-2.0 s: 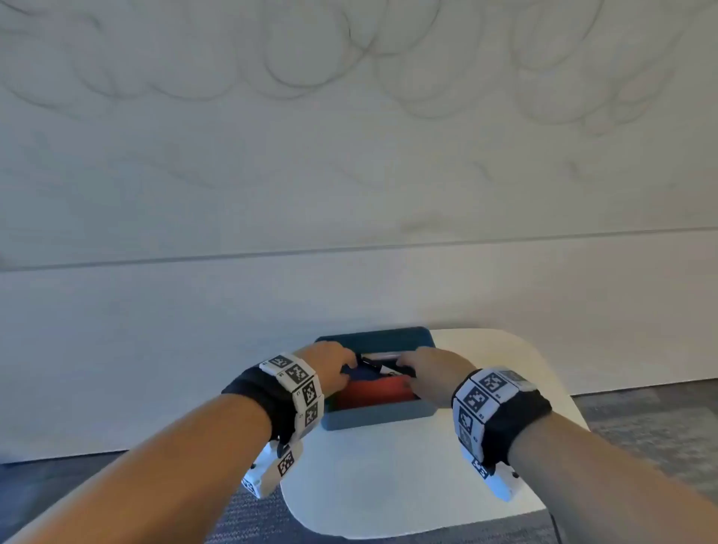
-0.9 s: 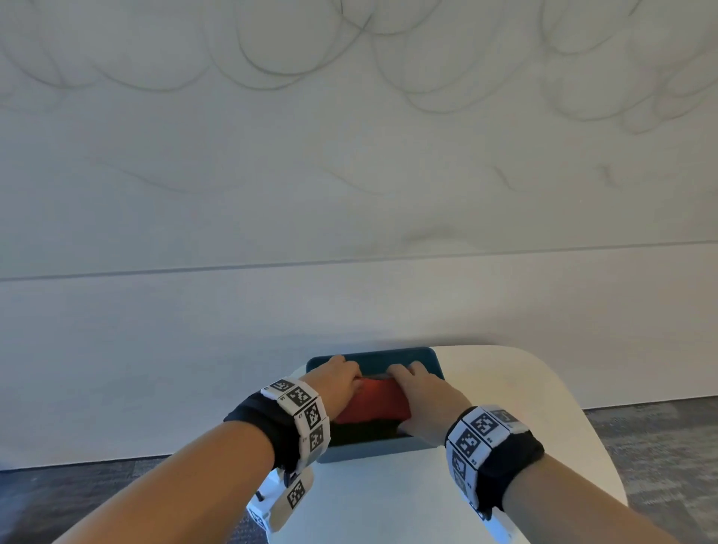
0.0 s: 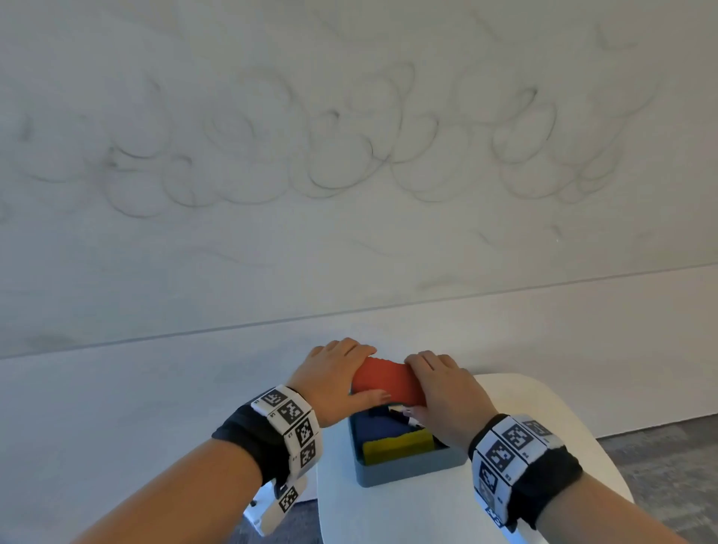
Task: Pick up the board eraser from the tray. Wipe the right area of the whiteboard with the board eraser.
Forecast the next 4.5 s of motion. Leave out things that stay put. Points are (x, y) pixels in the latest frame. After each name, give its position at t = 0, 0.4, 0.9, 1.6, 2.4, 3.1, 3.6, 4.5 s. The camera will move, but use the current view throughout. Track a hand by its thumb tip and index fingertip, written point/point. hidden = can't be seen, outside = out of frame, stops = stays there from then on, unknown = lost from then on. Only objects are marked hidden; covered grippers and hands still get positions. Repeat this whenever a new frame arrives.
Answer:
red board eraser: (388, 381) (408, 320) (506, 204) (601, 115) (688, 15) (611, 83) (640, 88) (571, 168)
left hand: (388, 393)/(377, 346) (350, 286)/(354, 265) (408, 194)/(406, 150) (474, 102)/(468, 32) (524, 70)/outside (520, 74)/outside (525, 78)/(516, 5) (533, 84)/(515, 15)
right hand: (398, 404)/(402, 364) (413, 349)/(424, 301) (503, 246)/(517, 192) (572, 157)/(614, 92) (649, 65)/outside (588, 128)/(605, 71) (615, 129)/(637, 75) (564, 199)/(567, 163)

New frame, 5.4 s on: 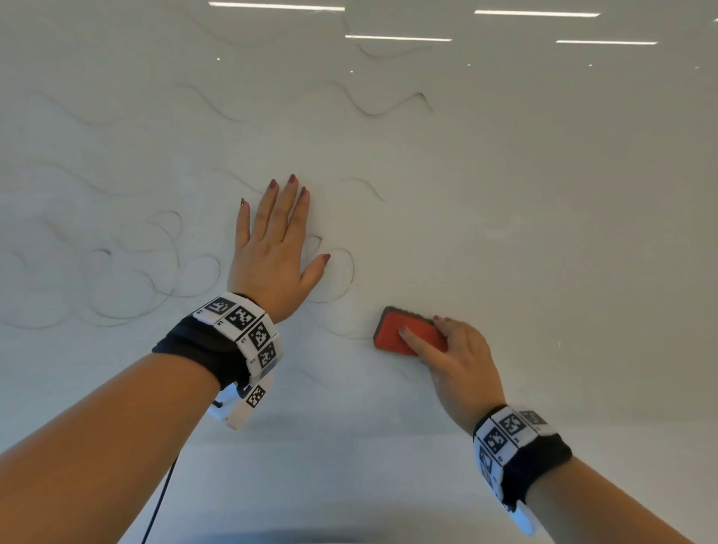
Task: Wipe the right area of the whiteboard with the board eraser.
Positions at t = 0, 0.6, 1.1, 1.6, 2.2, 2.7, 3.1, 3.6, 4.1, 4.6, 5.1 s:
red board eraser: (411, 333) (443, 331) (434, 359) (428, 254) (381, 252) (359, 385) (368, 293) (320, 393) (342, 275) (314, 287) (424, 155)
left hand: (323, 251)/(299, 191) (332, 252)/(302, 194) (333, 248)/(301, 194) (324, 247)/(300, 195) (297, 243)/(294, 196) (296, 245)/(293, 200) (297, 243)/(292, 198) (275, 236)/(274, 192) (272, 235)/(274, 192) (257, 229)/(262, 187) (254, 230)/(261, 190)
right hand: (433, 358)/(408, 326) (449, 354)/(444, 322) (441, 384)/(437, 351) (437, 281)/(430, 242) (400, 282)/(383, 243) (388, 397)/(350, 380) (386, 315)/(365, 288) (350, 404)/(317, 396) (369, 291)/(337, 267) (343, 309)/(306, 281) (410, 192)/(426, 140)

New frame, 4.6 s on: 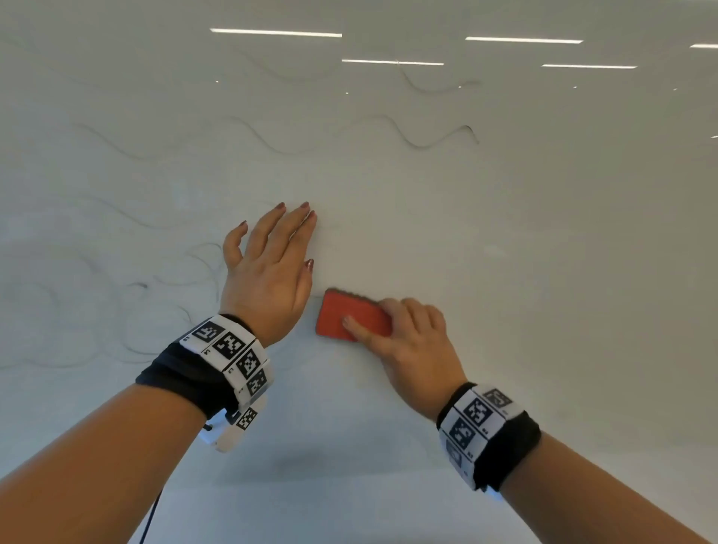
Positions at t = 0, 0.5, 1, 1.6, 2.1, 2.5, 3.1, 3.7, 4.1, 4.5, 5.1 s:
red board eraser: (356, 317) (470, 186) (354, 262) (486, 121) (359, 260) (404, 147) (317, 205) (351, 71) (297, 232) (309, 377) (243, 356)
left hand: (302, 261)/(306, 218) (299, 262)/(304, 221) (300, 262)/(302, 220) (306, 247)/(301, 205) (303, 242)/(297, 199) (300, 244)/(296, 202) (274, 245)/(266, 205) (210, 251)/(196, 202) (205, 254)/(198, 203) (200, 255)/(198, 201) (179, 253)/(196, 200)
right hand: (384, 340)/(349, 312) (455, 222)/(474, 172) (370, 297)/(353, 254) (465, 158)/(489, 113) (393, 293)/(363, 255) (412, 196)/(409, 146) (342, 252)/(320, 203) (352, 131)/(357, 67) (326, 274)/(295, 229) (345, 393)/(306, 373) (283, 382)/(244, 357)

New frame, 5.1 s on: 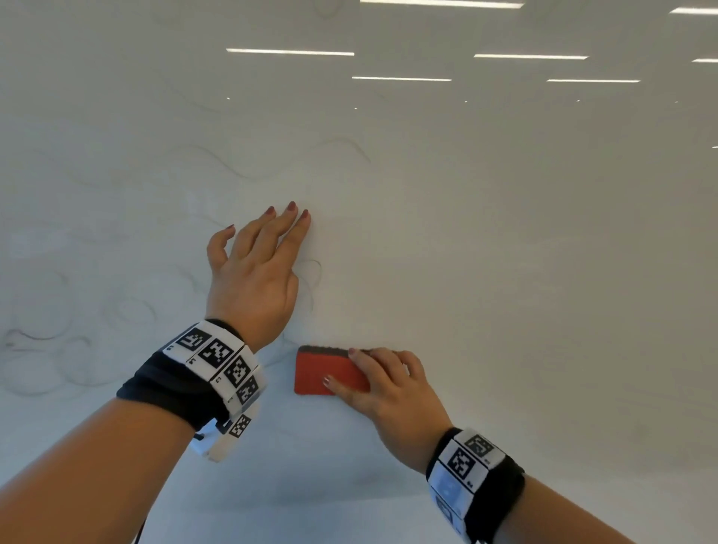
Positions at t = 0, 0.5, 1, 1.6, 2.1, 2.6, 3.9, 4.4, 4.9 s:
red board eraser: (333, 371) (333, 306) (356, 462) (360, 287) (385, 145) (362, 239) (293, 327) (296, 424) (330, 180)
left hand: (281, 269)/(298, 217) (277, 270)/(296, 221) (283, 267)/(296, 220) (287, 266)/(296, 216) (269, 253)/(276, 204) (244, 249)/(247, 197) (226, 255)/(249, 199) (227, 254)/(248, 197) (220, 249)/(239, 191)
right hand: (375, 397)/(334, 373) (356, 341)/(327, 307) (393, 481)/(358, 473) (393, 321)/(361, 286) (393, 205)/(389, 148) (382, 280)/(365, 236) (326, 359)/(291, 325) (328, 437)/(296, 425) (354, 227)/(336, 178)

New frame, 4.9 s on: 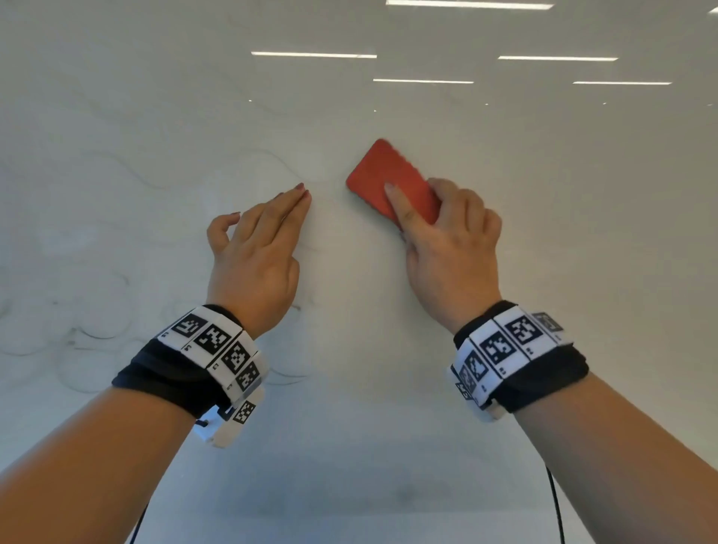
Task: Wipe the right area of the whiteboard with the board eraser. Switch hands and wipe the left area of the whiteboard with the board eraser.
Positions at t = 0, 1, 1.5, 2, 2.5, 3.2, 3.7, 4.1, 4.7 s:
red board eraser: (393, 186) (386, 348) (408, 295) (437, 257) (391, 81) (495, 68) (604, 96) outside (649, 27)
left hand: (279, 255)/(301, 197) (342, 280)/(339, 223) (400, 323)/(411, 267) (405, 288)/(428, 239) (381, 135)/(371, 64) (481, 126)/(480, 57) (573, 148)/(586, 83) (524, 30)/outside (601, 88)/(625, 15)
right hand: (415, 235)/(400, 185) (425, 374)/(385, 345) (439, 316)/(424, 282) (500, 293)/(509, 246) (521, 298)/(525, 249) (563, 253)/(568, 203) (561, 253)/(565, 203) (563, 235)/(570, 185) (558, 190)/(575, 138)

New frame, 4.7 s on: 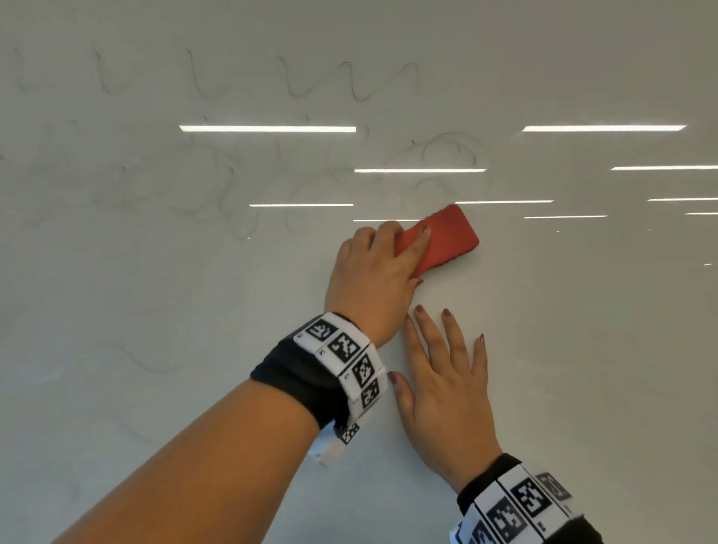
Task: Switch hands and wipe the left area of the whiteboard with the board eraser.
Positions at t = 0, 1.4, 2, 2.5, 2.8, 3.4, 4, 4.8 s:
red board eraser: (435, 241) (412, 155) (466, 140) (384, 183) (409, 155) (327, 203) (279, 227) (285, 188)
left hand: (415, 283)/(416, 233) (405, 187)/(400, 142) (453, 172)/(453, 125) (376, 220)/(370, 176) (395, 190)/(394, 143) (318, 242)/(314, 194) (268, 268)/(263, 220) (278, 226)/(273, 177)
right hand: (397, 370)/(408, 320) (433, 383)/(447, 330) (440, 386)/(462, 331) (436, 380)/(460, 328) (437, 379)/(461, 329) (397, 369)/(406, 320) (370, 367)/(375, 318) (350, 353)/(359, 317)

